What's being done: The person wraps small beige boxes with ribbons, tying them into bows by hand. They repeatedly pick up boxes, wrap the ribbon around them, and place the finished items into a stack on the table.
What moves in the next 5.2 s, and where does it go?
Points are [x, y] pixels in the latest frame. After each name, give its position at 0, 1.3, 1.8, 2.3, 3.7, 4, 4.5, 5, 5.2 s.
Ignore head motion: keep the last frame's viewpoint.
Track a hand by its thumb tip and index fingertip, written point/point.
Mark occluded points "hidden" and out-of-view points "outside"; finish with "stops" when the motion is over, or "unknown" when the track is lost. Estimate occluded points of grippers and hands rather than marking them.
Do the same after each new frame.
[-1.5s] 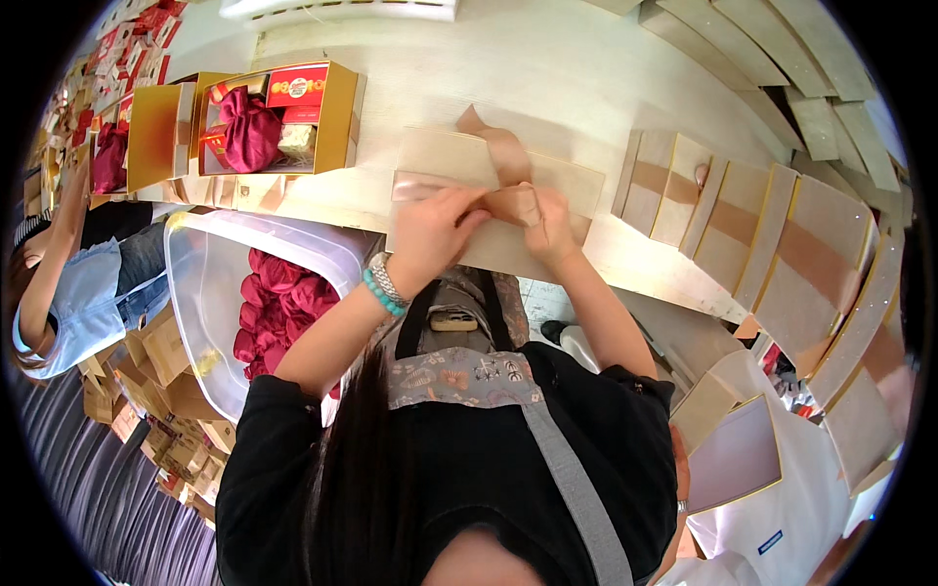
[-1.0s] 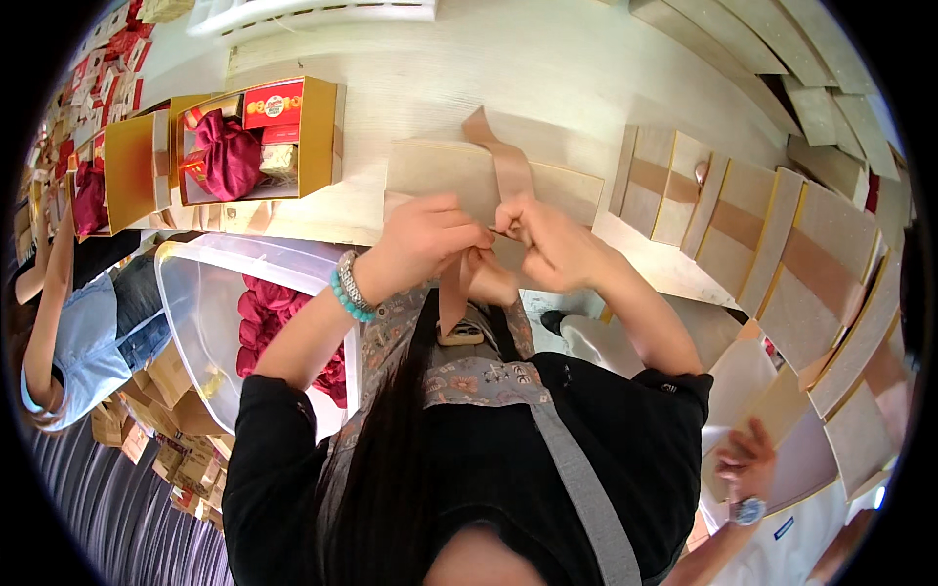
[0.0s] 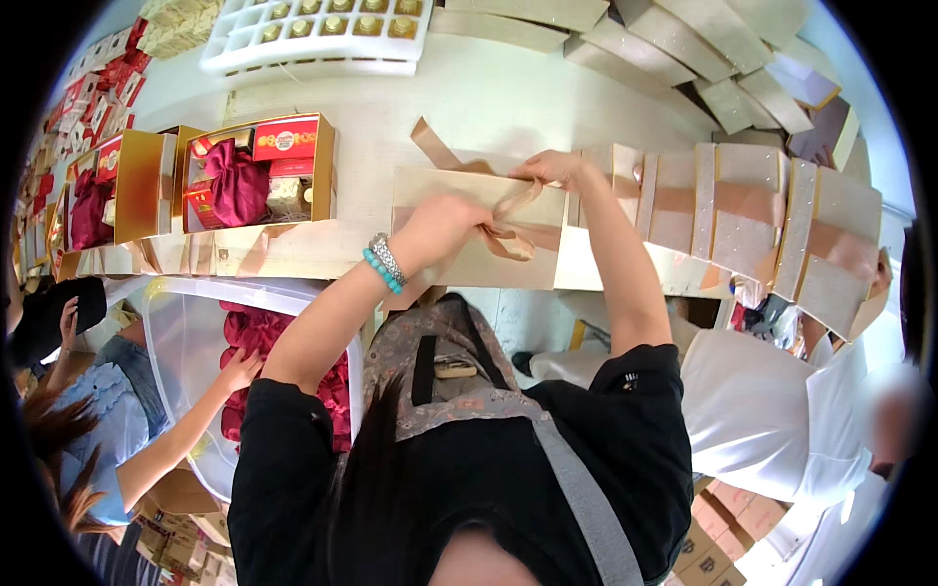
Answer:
champagne satin ribbon: [495, 220] [482, 220] [477, 210] [479, 205] [473, 204] [472, 213] [475, 216] [469, 217] [462, 218]
left hand: [477, 227]/[485, 224] [464, 216]/[477, 206] [471, 226]/[468, 187] [472, 215]/[461, 197] [422, 199]/[410, 188] [434, 199]/[442, 175] [462, 197]/[477, 175] [421, 200]/[412, 163] [372, 219]/[377, 209]
right hand: [510, 176]/[517, 183] [491, 228]/[499, 223] [480, 205]/[486, 197] [504, 190]/[502, 186] [532, 202]/[536, 203] [530, 226]/[545, 207] [524, 242]/[527, 229] [542, 209]/[566, 197] [538, 235]/[557, 221]

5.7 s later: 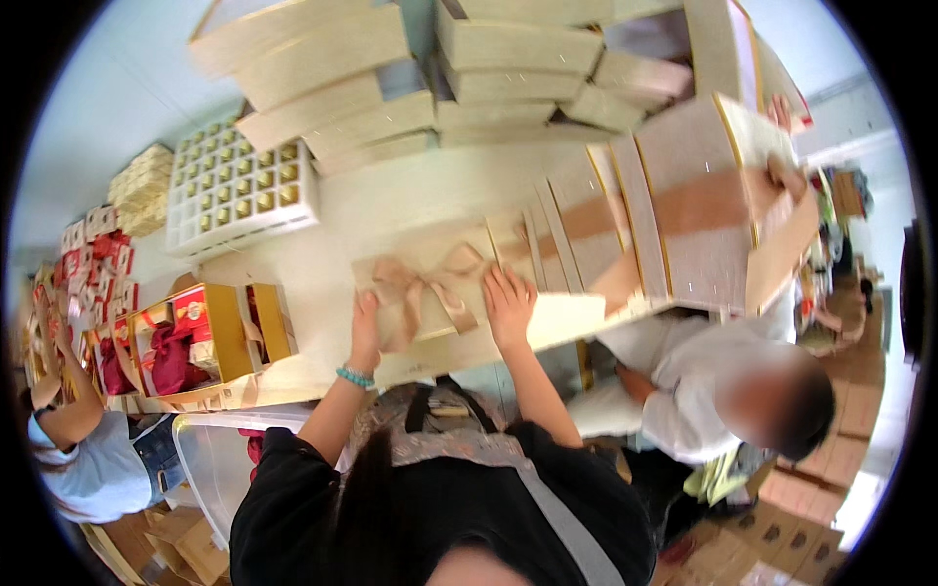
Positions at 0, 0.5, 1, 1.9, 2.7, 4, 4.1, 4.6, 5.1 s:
beige gift box: [425, 286] [483, 250] stops
beige box lid: hidden [266, 20] [91, 363] [170, 342] [211, 344] [416, 275] [412, 278] [390, 301] [399, 333]
champagne satin ribbon: hidden hidden hidden hidden [168, 292] [276, 353] [289, 369] [504, 310] [562, 354]
left hand: [372, 294]/[374, 283] [320, 335]/[272, 310] [97, 450]/[57, 390] [114, 382]/[137, 363] [166, 392]/[183, 379] [312, 316]/[314, 304] [321, 303]/[338, 299] [299, 289]/[310, 280] [226, 269]/[224, 257]
right hand: [491, 286]/[492, 277] [358, 60]/[360, 15] [179, 233]/[193, 208] [203, 285]/[232, 259] [235, 295]/[261, 275] [511, 292]/[502, 279] [490, 304]/[491, 278] [494, 317]/[496, 309] [642, 357]/[646, 334]

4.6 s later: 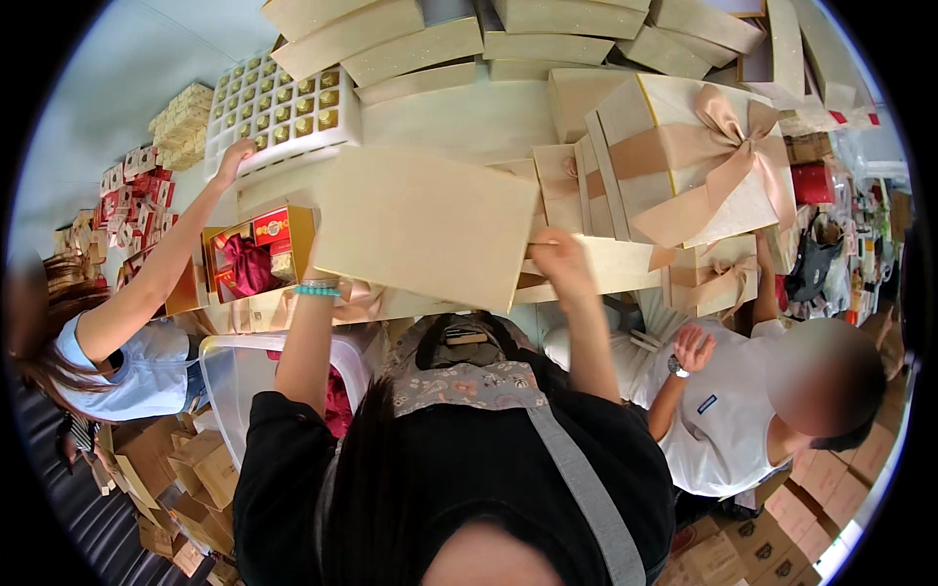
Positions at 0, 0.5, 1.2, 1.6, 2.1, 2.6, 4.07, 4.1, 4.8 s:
beige box lid: [425, 227] [435, 243] stops
champagne satin ribbon: [542, 246] [590, 296] [269, 288] outside [379, 192] [421, 234] [409, 219] [411, 225] [402, 230]
left hand: [336, 213]/[349, 205] [254, 190]/[254, 179] unknown
right hand: [530, 253]/[534, 245] [682, 318]/[689, 292] [31, 238]/[161, 124] unknown

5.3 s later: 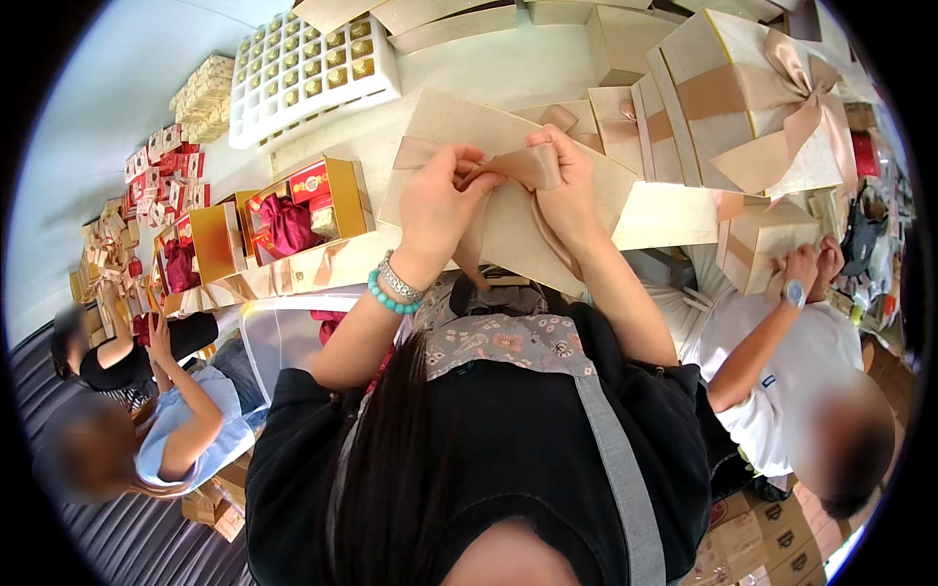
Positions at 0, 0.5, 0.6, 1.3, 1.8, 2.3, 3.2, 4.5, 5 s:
champagne satin ribbon: [495, 168] [514, 181] [514, 176] [517, 173] [526, 161] [518, 164] [519, 173] [512, 173] [521, 165]
left hand: [497, 181]/[484, 169] [479, 189]/[497, 184] [476, 190]/[493, 185] [509, 174]/[531, 135] [512, 163]/[525, 151] [513, 158]/[520, 150] [502, 175]/[501, 142] [461, 124]/[456, 105] [477, 121]/[467, 112]
right hand: [520, 146]/[519, 154] [541, 158]/[525, 139] [544, 149]/[531, 137] outside [547, 211]/[568, 198] [498, 227]/[505, 219] [524, 177]/[527, 166] [593, 185]/[604, 187] [577, 200]/[582, 215]

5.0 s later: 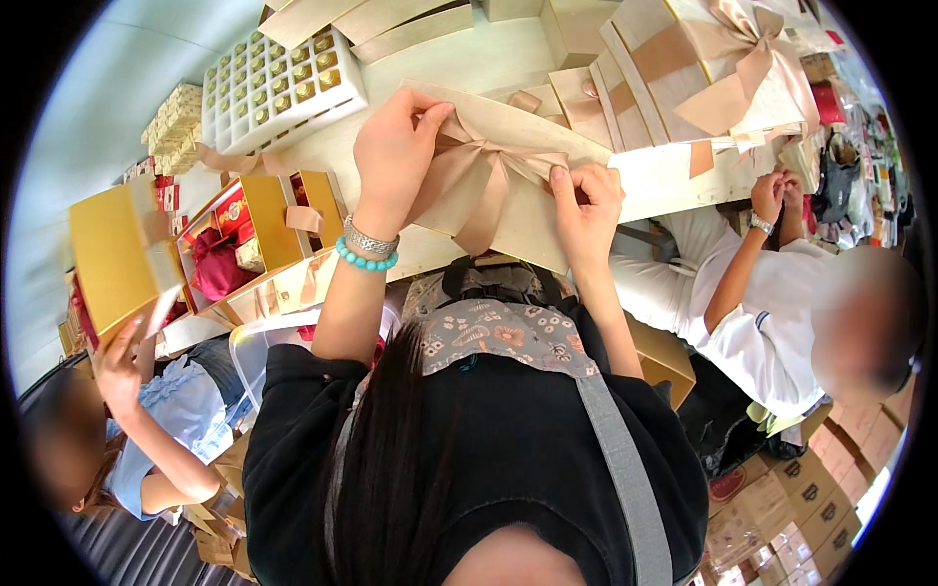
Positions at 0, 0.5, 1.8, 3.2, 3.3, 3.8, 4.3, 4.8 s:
champagne satin ribbon: [492, 148] [490, 149] [521, 91] stops
beige box lid: hidden hidden outside [134, 288] [142, 275] [115, 368] [48, 323] [341, 322]
gold box filled with gifts: [125, 261] [125, 261] [125, 261] [202, 323] [210, 308] hidden hidden hidden
left hand: [446, 110]/[435, 104] [444, 111]/[433, 97] [299, 255]/[198, 279] [106, 329]/[123, 293] [114, 316]/[129, 285] [181, 452]/[161, 466] unknown
right hand: [551, 175]/[558, 189] [550, 175]/[558, 188] outside [156, 172]/[173, 153] [181, 168]/[195, 160] [208, 196]/[212, 151] unknown

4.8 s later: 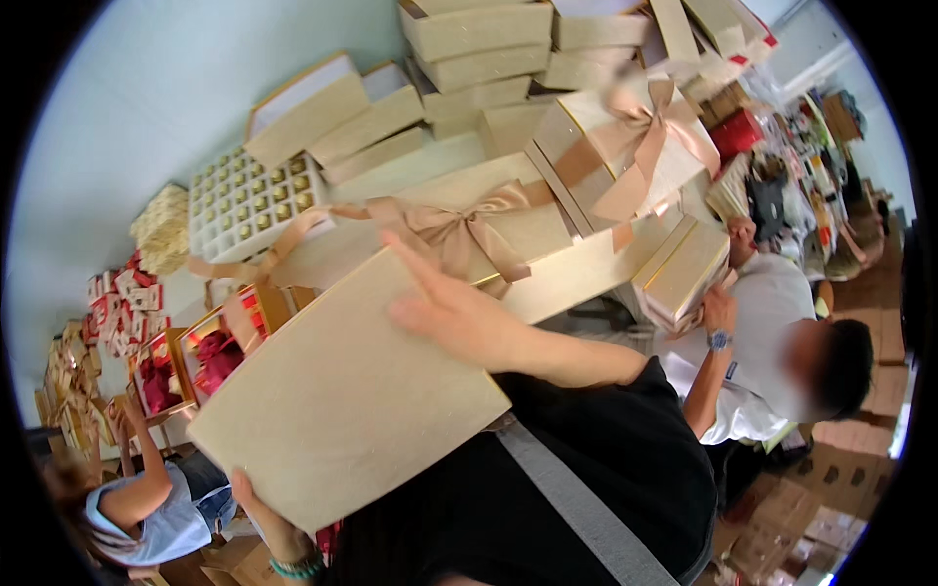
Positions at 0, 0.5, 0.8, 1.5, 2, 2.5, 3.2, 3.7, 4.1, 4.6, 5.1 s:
beige box lid: [469, 227] [469, 227] [469, 227] [469, 227] [469, 227] [469, 227] [433, 234] [450, 235] [526, 210] [577, 196] [569, 172]
champagne satin ribbon: [462, 217] [462, 217] [462, 217] [462, 217] [462, 217] [462, 217] [419, 222] [438, 225] [526, 197] [585, 181] [578, 163]
beige box lid: [349, 388] [371, 428] [380, 398] [434, 384] [447, 350] [438, 351] [441, 349] [441, 349] [441, 349] [441, 349] hidden
champagne satin ribbon: [300, 227] [366, 233] [364, 255] [353, 269] [328, 265] [315, 269] [329, 263] [329, 263] [329, 263] [414, 217] [446, 154]
left hand: [229, 468]/[245, 430] [247, 527]/[263, 494] [278, 454]/[303, 435] [315, 403]/[335, 396] [340, 359]/[362, 357] [348, 359]/[369, 356] unknown
right hand: [396, 304]/[397, 237] [394, 380]/[384, 307] [402, 355]/[400, 307] [470, 353]/[477, 327] [478, 317]/[484, 294] [465, 319]/[475, 302] [569, 247]/[557, 243] [582, 237]/[568, 223] [641, 217]/[623, 199] [631, 224]/[613, 213] [665, 201]/[655, 204]

